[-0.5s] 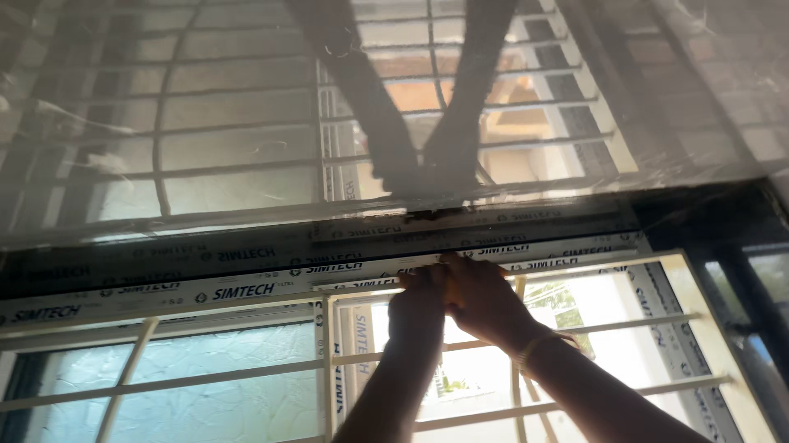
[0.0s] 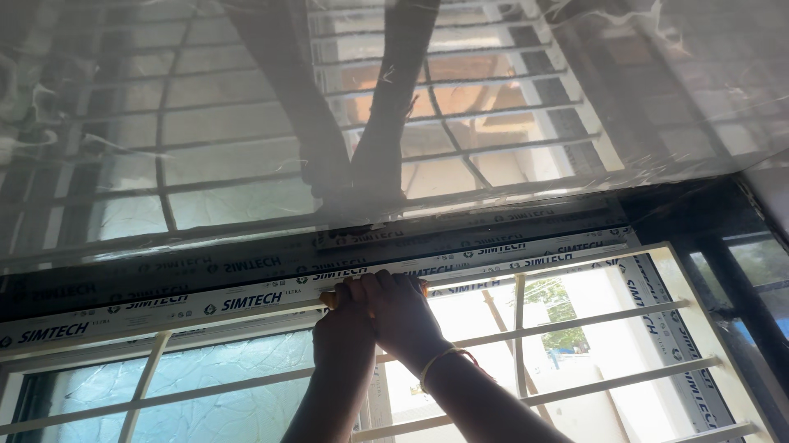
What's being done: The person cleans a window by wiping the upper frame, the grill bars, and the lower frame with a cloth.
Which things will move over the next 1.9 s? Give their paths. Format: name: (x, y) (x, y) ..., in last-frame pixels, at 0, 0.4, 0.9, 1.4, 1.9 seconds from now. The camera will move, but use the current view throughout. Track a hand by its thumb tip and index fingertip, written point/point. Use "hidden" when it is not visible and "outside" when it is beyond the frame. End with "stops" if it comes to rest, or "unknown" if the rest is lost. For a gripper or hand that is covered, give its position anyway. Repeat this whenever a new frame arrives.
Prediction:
orange cloth: (372, 297) (384, 307) (399, 373) outside outside
left hand: (364, 312)/(351, 287) (370, 334)/(355, 287) (391, 414)/(364, 349) outside outside
right hand: (370, 308)/(365, 288) (388, 326)/(374, 294) (391, 406)/(379, 358) outside outside

